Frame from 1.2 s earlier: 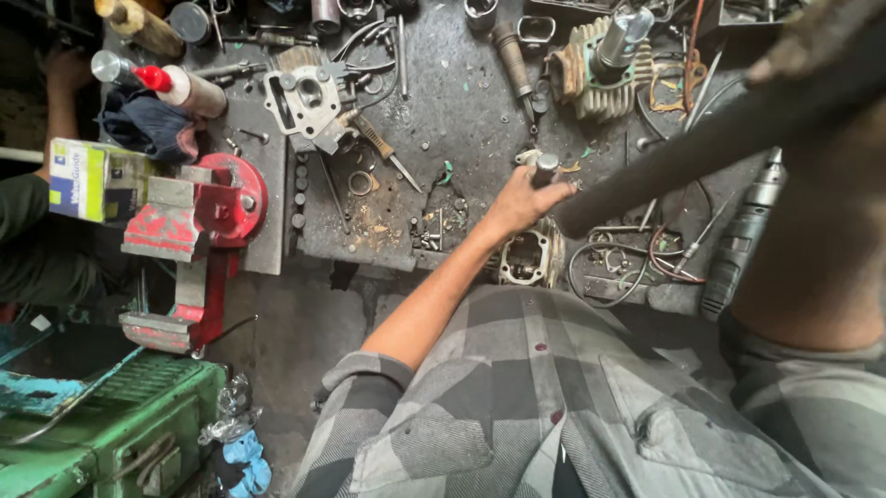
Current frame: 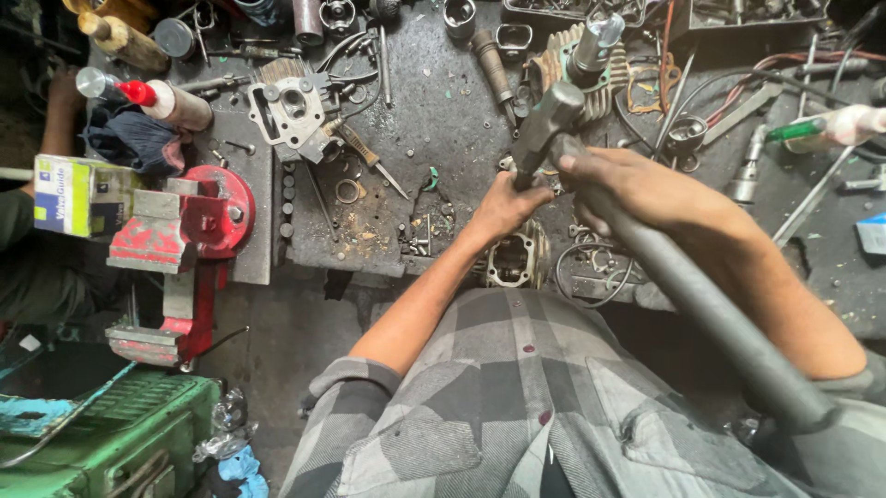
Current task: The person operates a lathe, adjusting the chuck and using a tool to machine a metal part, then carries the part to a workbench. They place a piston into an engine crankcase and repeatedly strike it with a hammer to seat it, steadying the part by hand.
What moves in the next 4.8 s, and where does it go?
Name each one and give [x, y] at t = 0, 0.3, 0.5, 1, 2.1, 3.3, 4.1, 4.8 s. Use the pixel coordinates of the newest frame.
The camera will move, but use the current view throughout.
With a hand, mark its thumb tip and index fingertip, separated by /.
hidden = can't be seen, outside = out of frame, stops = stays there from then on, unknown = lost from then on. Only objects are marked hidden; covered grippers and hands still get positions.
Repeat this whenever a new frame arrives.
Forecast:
long-handled steel hammer: [644, 243] [735, 136] [721, 110] [657, 214] [719, 115] [633, 232] [637, 239] [678, 283]
short cylindrical steel punch: [523, 178] [524, 176] [524, 176] [526, 176] [522, 175] [522, 179] [519, 181] [459, 93]
left hand: [548, 194]/[535, 203] [548, 196]/[532, 201] [548, 197]/[532, 202] [548, 193]/[537, 197] [546, 195]/[532, 200] [545, 197]/[534, 200] [545, 198]/[530, 206] [478, 98]/[466, 102]
right hand: [567, 164]/[564, 193] [742, 101]/[690, 119] [754, 84]/[706, 80] [619, 134]/[614, 167] [783, 66]/[710, 71] [567, 158]/[567, 185] [568, 169]/[568, 186] [659, 238]/[659, 230]

